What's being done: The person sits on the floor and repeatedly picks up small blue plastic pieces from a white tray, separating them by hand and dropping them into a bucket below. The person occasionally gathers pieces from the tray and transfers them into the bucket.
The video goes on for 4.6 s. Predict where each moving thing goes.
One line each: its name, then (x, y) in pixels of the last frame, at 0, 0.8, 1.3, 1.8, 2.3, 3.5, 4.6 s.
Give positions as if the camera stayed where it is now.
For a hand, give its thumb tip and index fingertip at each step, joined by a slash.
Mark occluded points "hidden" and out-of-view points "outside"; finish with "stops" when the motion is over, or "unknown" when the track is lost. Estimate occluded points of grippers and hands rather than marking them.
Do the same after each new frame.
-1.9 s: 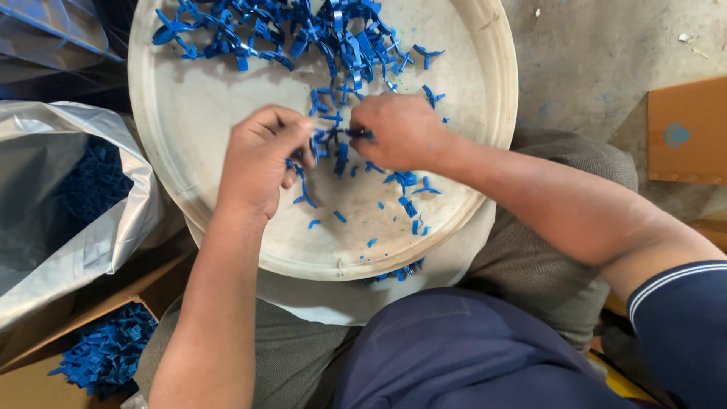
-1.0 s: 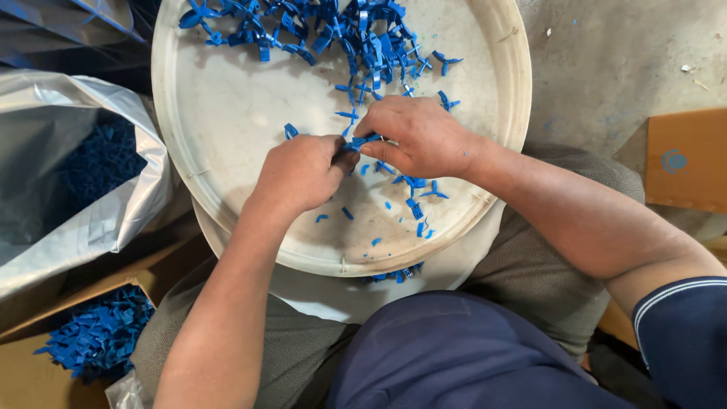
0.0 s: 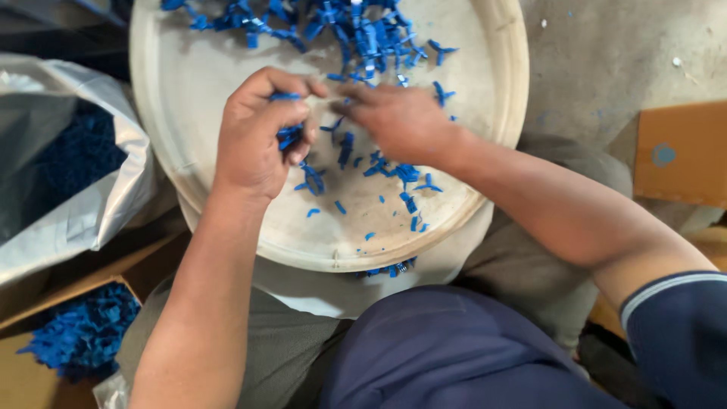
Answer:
handful of blue plastic pieces: (290, 128) (332, 132) (338, 128) (338, 128) hidden (318, 141) (270, 127)
left hand: (300, 106)/(297, 100) (357, 155)/(332, 145) (351, 146)/(340, 159) (352, 146)/(333, 154) (345, 115)/(340, 118) (356, 139)/(342, 146) (290, 103)/(280, 101)
right hand: (369, 128)/(340, 113) (354, 115)/(344, 106) (352, 129)/(350, 118) (346, 133)/(354, 132) (358, 86)/(364, 87) (371, 125)/(369, 118) (373, 149)/(379, 134)

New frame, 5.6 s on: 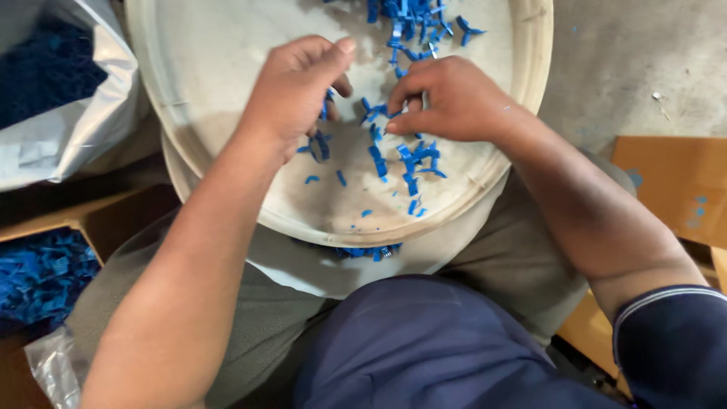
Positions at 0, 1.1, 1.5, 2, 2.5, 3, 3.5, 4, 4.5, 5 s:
handful of blue plastic pieces: (326, 105) (289, 70) (312, 41) (272, 68) (281, 73) (349, 76) (325, 73) (359, 132) (285, 52) (270, 61)
left hand: (339, 46)/(338, 75) (327, 76)/(303, 100) (340, 80)/(317, 85) (298, 23)/(291, 42) (297, 52)/(283, 49) (357, 78)/(351, 92) (351, 85)/(343, 107) (379, 143)/(376, 147) (268, 4)/(283, 28) (271, 35)/(267, 31)
right hand: (380, 130)/(384, 113) (358, 118)/(361, 112) (370, 93)/(368, 69) (347, 122)/(352, 112) (346, 131)/(340, 123) (373, 112)/(370, 101) (362, 135)/(352, 125) (376, 106)/(373, 87) (394, 163)/(384, 146) (433, 107)/(446, 88)

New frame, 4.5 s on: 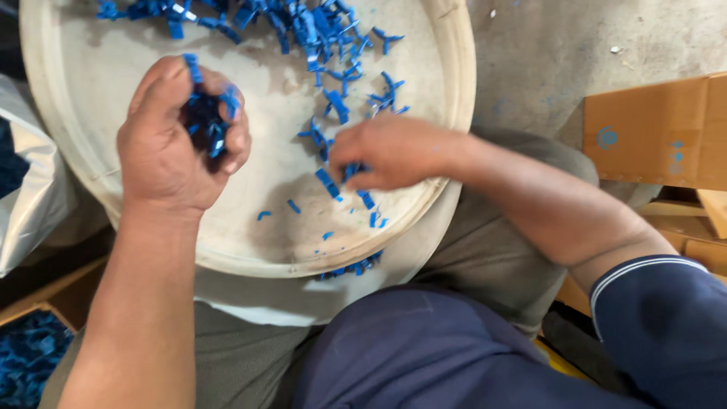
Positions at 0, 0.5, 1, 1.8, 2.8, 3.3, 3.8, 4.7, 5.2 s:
handful of blue plastic pieces: (207, 116) (197, 124) (219, 131) (236, 144) (244, 145) (256, 151) (251, 151) (256, 157) (250, 135)
left hand: (174, 75)/(198, 92) (192, 98)/(186, 96) (238, 103)/(225, 96) (250, 100)/(245, 99) (255, 100)/(257, 105) (266, 108)/(268, 115) (241, 102)/(260, 118) (265, 110)/(264, 115) (286, 141)/(272, 121)
right hand: (353, 190)/(340, 175) (387, 118)/(397, 97) (401, 83)/(410, 86) (359, 91)/(374, 84) (336, 132)/(342, 124) (341, 146)/(343, 137) (335, 64)/(325, 44) (350, 97)/(345, 87) (363, 115)/(367, 102)

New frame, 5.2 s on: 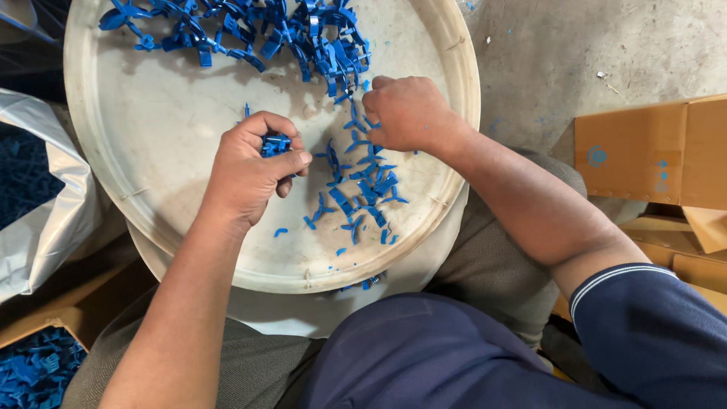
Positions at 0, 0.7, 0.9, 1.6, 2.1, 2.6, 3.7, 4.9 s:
round white tray: (273, 95) (273, 95) (273, 95) (273, 95) (273, 95) (302, 143) (279, 122) (265, 112)
handful of blue plastic pieces: (275, 148) (281, 166) (287, 167) hidden hidden hidden hidden hidden
small cluster of blue plastic pieces: (361, 193) (361, 193) (361, 193) (361, 193) (365, 235) (357, 218) (316, 188) hidden
left hand: (307, 154)/(295, 135) (312, 138)/(301, 142) (320, 138)/(314, 147) (194, 91)/(190, 95) outside (142, 260)/(122, 257) (184, 246)/(177, 267) (186, 243)/(177, 265)
right hand: (376, 131)/(380, 120) (352, 121)/(365, 120) (338, 150)/(346, 139) (380, 116)/(389, 93) (375, 237)/(354, 194) (364, 220)/(352, 205) (317, 176)/(318, 136) (362, 254)/(346, 229)

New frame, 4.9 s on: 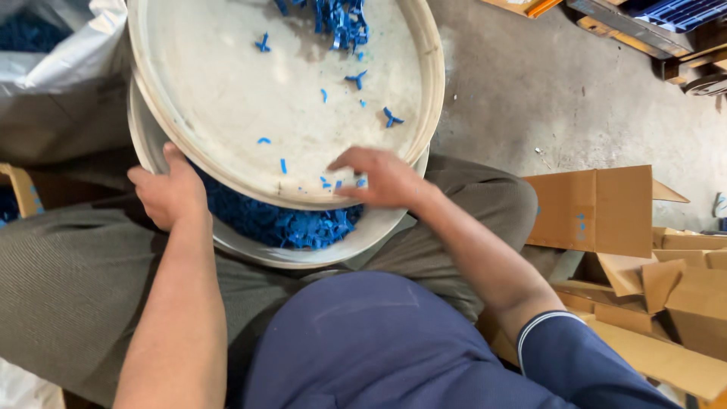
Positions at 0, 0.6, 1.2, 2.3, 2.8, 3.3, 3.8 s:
round white tray: (286, 59) (299, 92) (301, 87) (318, 46) (337, 51) (323, 24) (323, 24)
tangled clump of blue plastic pieces: (341, 20) (341, 20) (341, 20) (341, 20) (346, 13) (308, 63) (316, 120)
left hand: (173, 143)/(150, 169) (170, 133)/(150, 155) (171, 131)/(147, 152) (137, 101)/(138, 94) (254, 139)/(229, 124) (254, 136)/(226, 111) (279, 139)/(256, 109)
right hand: (342, 190)/(333, 164) (359, 146)/(367, 128) (358, 184)/(352, 167) (355, 86)/(358, 57) outside (319, 106)/(323, 67) (345, 114)/(345, 82)

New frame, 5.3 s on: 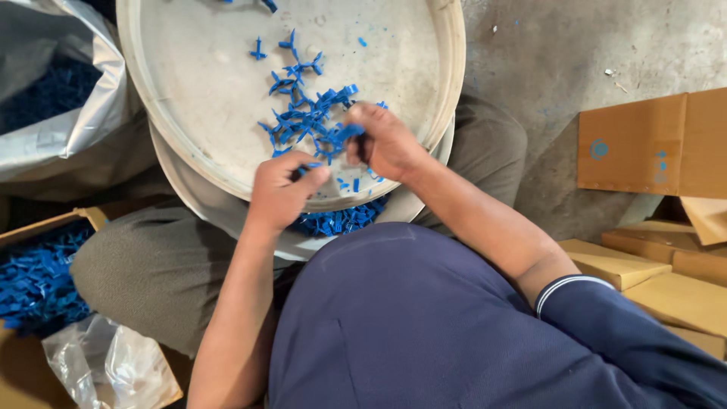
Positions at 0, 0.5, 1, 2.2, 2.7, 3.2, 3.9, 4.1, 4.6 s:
handful of blue plastic pieces: (307, 169) (280, 159) (294, 156) (304, 173) (325, 158) (298, 161) (284, 167) (294, 170) (325, 151)
left hand: (324, 168)/(321, 169) (288, 162)/(284, 146) (308, 145)/(313, 154) (316, 163)/(316, 151) (335, 154)/(336, 170) (301, 153)/(301, 145) (275, 138)/(288, 145) (290, 148)/(295, 143) (331, 151)/(332, 149)
right hand: (357, 117)/(354, 124) (357, 108)/(351, 91) (326, 167)/(323, 157) (353, 109)/(359, 103) (347, 131)/(343, 130) (373, 95)/(370, 75) (407, 68)/(414, 62) (383, 105)/(395, 104) (353, 162)/(356, 150)

